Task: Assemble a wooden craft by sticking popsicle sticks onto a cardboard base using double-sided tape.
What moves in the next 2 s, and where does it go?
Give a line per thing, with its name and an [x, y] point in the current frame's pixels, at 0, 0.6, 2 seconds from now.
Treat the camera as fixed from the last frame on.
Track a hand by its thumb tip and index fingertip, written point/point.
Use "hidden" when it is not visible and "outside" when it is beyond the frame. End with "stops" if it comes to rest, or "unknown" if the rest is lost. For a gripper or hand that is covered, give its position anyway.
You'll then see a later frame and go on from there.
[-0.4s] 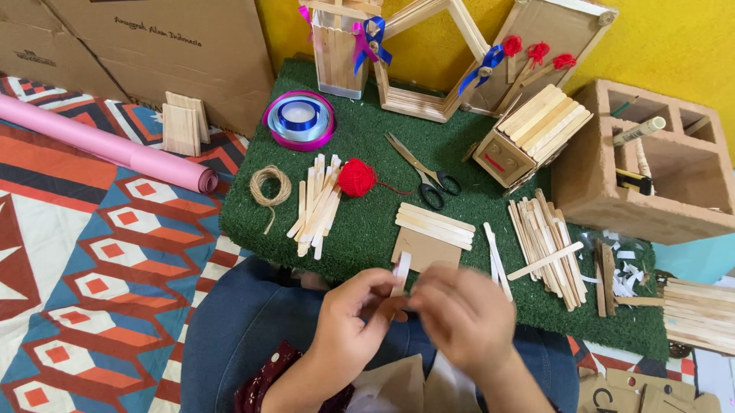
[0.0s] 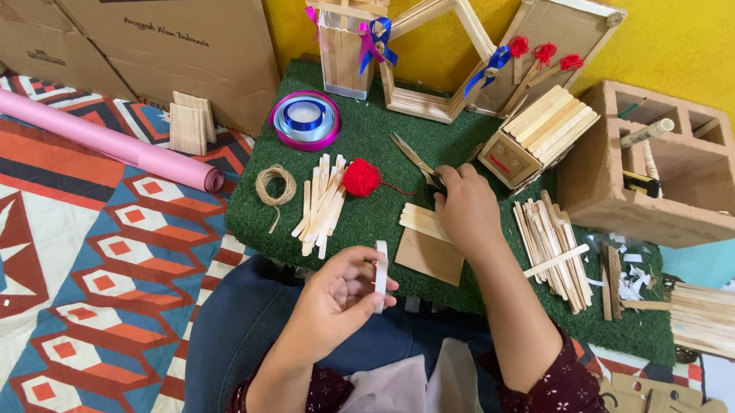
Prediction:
black-handled scissors: [427, 171] [477, 195] [434, 318]
white double-sided tape roll: [380, 276] [393, 289] [386, 317]
left hand: [383, 296]/[383, 260] [383, 297]/[386, 272] [399, 317]/[408, 289]
right hand: [439, 194]/[439, 172] [465, 242]/[475, 208] [450, 348]/[464, 326]

